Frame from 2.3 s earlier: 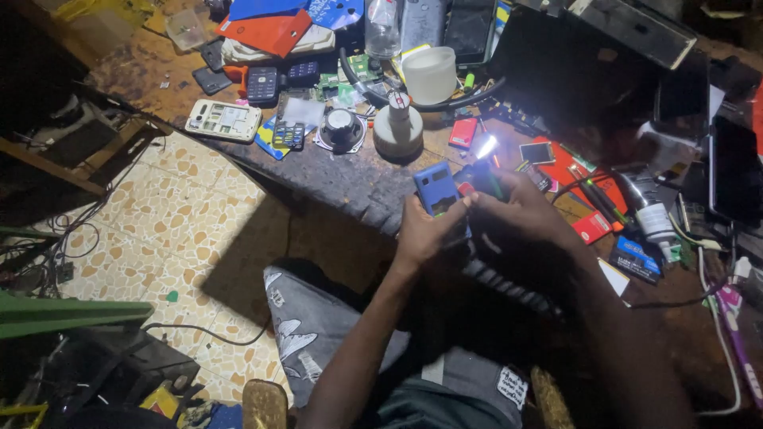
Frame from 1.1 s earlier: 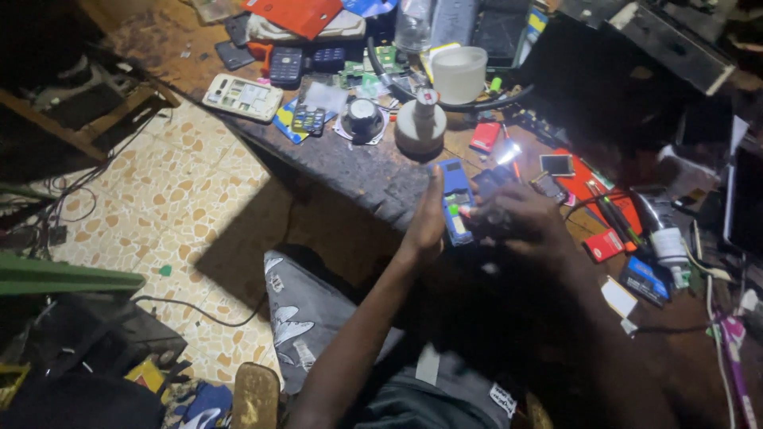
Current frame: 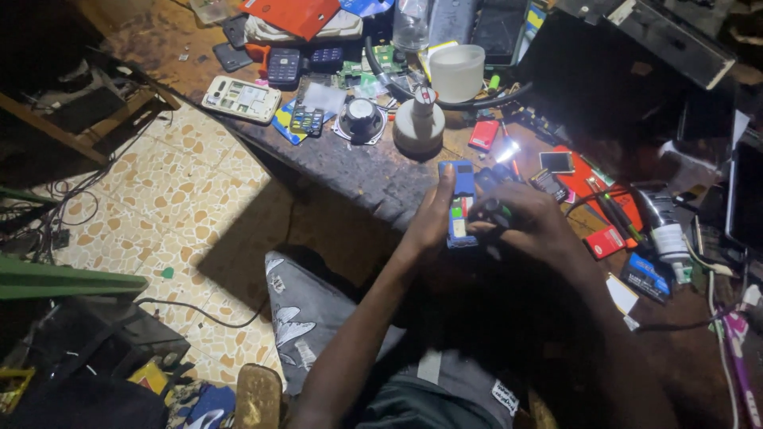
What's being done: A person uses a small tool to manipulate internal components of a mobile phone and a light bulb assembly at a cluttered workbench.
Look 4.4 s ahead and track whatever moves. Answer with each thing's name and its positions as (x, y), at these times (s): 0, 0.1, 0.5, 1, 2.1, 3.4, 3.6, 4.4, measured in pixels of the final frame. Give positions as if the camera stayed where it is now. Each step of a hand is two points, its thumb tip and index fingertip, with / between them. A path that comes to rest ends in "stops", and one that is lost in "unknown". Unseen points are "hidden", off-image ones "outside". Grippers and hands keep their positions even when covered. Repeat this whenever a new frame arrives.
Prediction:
green-handled screwdriver: (500, 214) (501, 210) (496, 213) (499, 217) (500, 217) (505, 213) (507, 205) (592, 162)
left hand: (448, 172)/(483, 194) (449, 171)/(485, 197) (453, 168)/(492, 200) (450, 169)/(486, 197) (451, 164)/(486, 197) (461, 168)/(490, 199) (456, 169)/(488, 199) (463, 205)/(471, 185)
right hand: (481, 235)/(473, 201) (484, 238)/(474, 196) (474, 229)/(472, 202) (483, 235)/(473, 201) (481, 232)/(476, 202) (467, 213)/(474, 198) (468, 214)/(482, 192) (566, 160)/(564, 154)

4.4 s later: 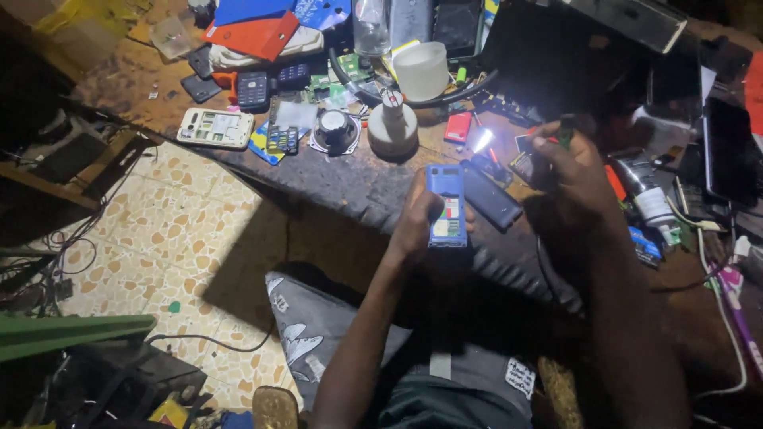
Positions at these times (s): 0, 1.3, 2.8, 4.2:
blue mobile phone: (446, 206) (428, 197) (452, 201) (395, 165)
green-handled screwdriver: (561, 138) (551, 160) (484, 197) (514, 149)
black phone battery: (525, 168) hidden (453, 216) hidden
small red SIM card: (451, 212) (436, 205) hidden hidden
left hand: (443, 198)/(448, 178) (405, 167)/(445, 177) (454, 185)/(472, 195) (394, 155)/(409, 152)
right hand: (537, 140)/(534, 134) (506, 188)/(520, 173) (469, 219)/(461, 198) (515, 169)/(519, 146)

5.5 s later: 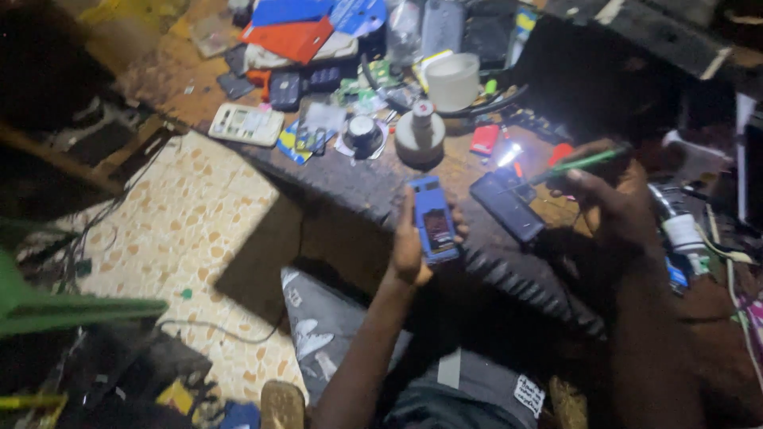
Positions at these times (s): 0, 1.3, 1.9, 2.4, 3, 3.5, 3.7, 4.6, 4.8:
blue mobile phone: (434, 219) (453, 229) stops
green-handled screwdriver: (570, 167) (531, 204) (532, 213) (531, 216) (531, 218) stops
black phone battery: (438, 229) (454, 240) stops
left hand: (405, 188)/(452, 203) (420, 194)/(468, 189) (420, 195)/(466, 190) (418, 195)/(466, 190) stops
right hand: (571, 176)/(574, 160) (539, 213)/(541, 195) (537, 224)/(540, 209) (539, 225)/(542, 214) (548, 225)/(546, 223) (541, 226)/(545, 225) (543, 225)/(545, 227) (548, 228)/(553, 233) (545, 229)/(551, 233)

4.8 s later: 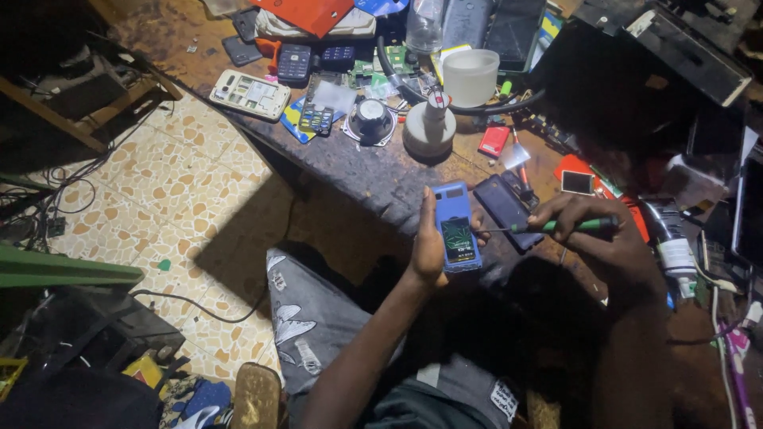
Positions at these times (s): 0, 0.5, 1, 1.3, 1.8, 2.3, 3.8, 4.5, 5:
blue mobile phone: (457, 226) (458, 225) (459, 225) (457, 222) (440, 195) (438, 186) (457, 185) (450, 185) (446, 186)
green-handled screwdriver: (547, 226) (548, 226) (547, 227) (547, 224) (519, 215) (521, 217) (516, 221) (514, 221) (503, 224)
left hand: (423, 189)/(473, 191) (422, 190)/(471, 186) (423, 190)/(470, 185) (426, 198)/(457, 180) (422, 175)/(446, 160) (444, 168)/(448, 152) (480, 182)/(487, 152) (473, 189)/(480, 143) (467, 191)/(470, 139)
right hand: (555, 237)/(561, 241) (557, 239)/(557, 242) (555, 239)/(556, 243) (554, 238)/(548, 242) (517, 223)/(520, 208) (504, 224)/(509, 204) (511, 219)/(508, 216) (489, 232)/(497, 204) (495, 219)/(491, 213)

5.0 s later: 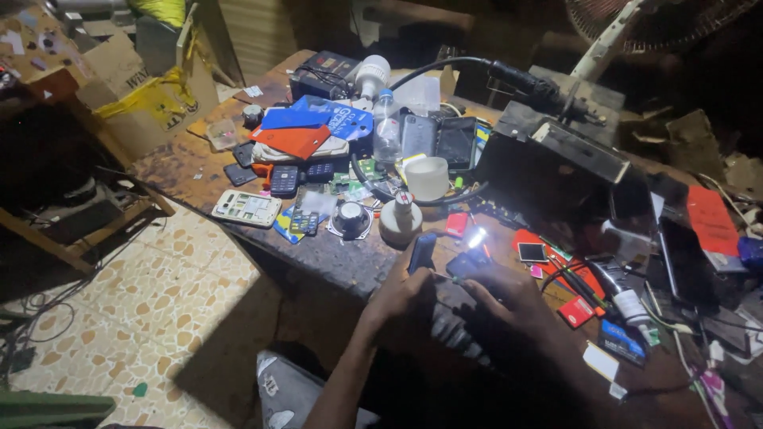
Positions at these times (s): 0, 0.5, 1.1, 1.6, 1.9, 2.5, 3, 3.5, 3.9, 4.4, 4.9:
blue mobile phone: (421, 261) (427, 261) (429, 257) (415, 253) (409, 252) (410, 259) (418, 277) (419, 282) (419, 281) (421, 280) (427, 281)
green-handled screwdriver: (472, 287) (482, 286) (488, 286) (521, 270) (548, 303) (544, 315) (473, 315) (457, 312) stops
black phone battery: hidden hidden hidden hidden hidden (411, 270) (420, 288) (420, 293) (420, 292) (422, 291) (428, 292)
left hand: (438, 263)/(434, 221) (446, 267)/(446, 230) (446, 261)/(445, 252) (435, 248)/(435, 244) (424, 249)/(429, 238) (391, 233)/(429, 244) (398, 244)/(447, 251) (400, 247)/(446, 258) stops
right hand: (465, 284)/(461, 279) (469, 289)/(470, 274) (476, 291)/(475, 276) (510, 268)/(506, 251) (532, 308)/(530, 285) (529, 318)/(527, 300) (467, 332)/(461, 307) (449, 327)/(441, 301) (454, 328)/(445, 300) (461, 330)/(452, 299) (475, 345)/(458, 311)

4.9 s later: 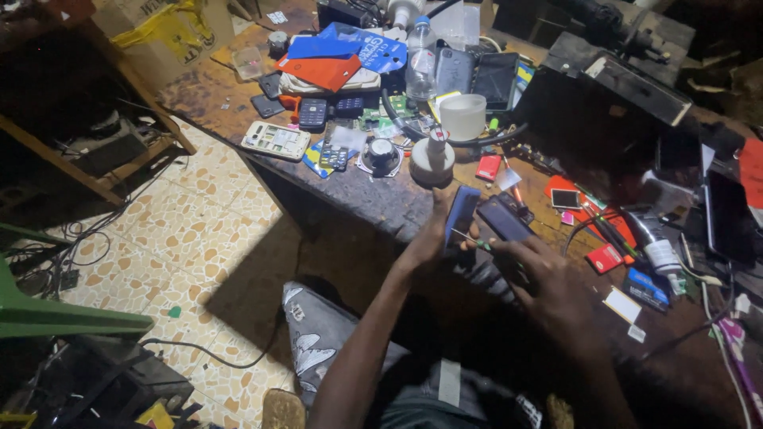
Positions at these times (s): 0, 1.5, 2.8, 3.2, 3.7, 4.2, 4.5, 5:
blue mobile phone: (460, 220) (471, 216) (471, 215) (456, 216) (459, 216) (458, 216) (478, 226) (495, 246)
green-handled screwdriver: (491, 249) (496, 260) (490, 259) (538, 266) (573, 270) (578, 274) (579, 267) (569, 267)
black phone battery: (460, 231) hidden hidden hidden hidden hidden hidden (493, 258)
left hand: (432, 187)/(483, 198) (485, 202)/(497, 182) (489, 204)/(496, 177) (456, 196)/(467, 185) (457, 195)/(469, 202) (460, 194)/(473, 199) (486, 204)/(506, 225) (509, 224)/(526, 229)
right hand: (504, 284)/(490, 251) (489, 267)/(491, 251) (481, 270)/(481, 249) (527, 271)/(533, 249) (569, 276)/(566, 259) (571, 280)/(569, 254) (564, 272)/(569, 246) (558, 276)/(560, 252)

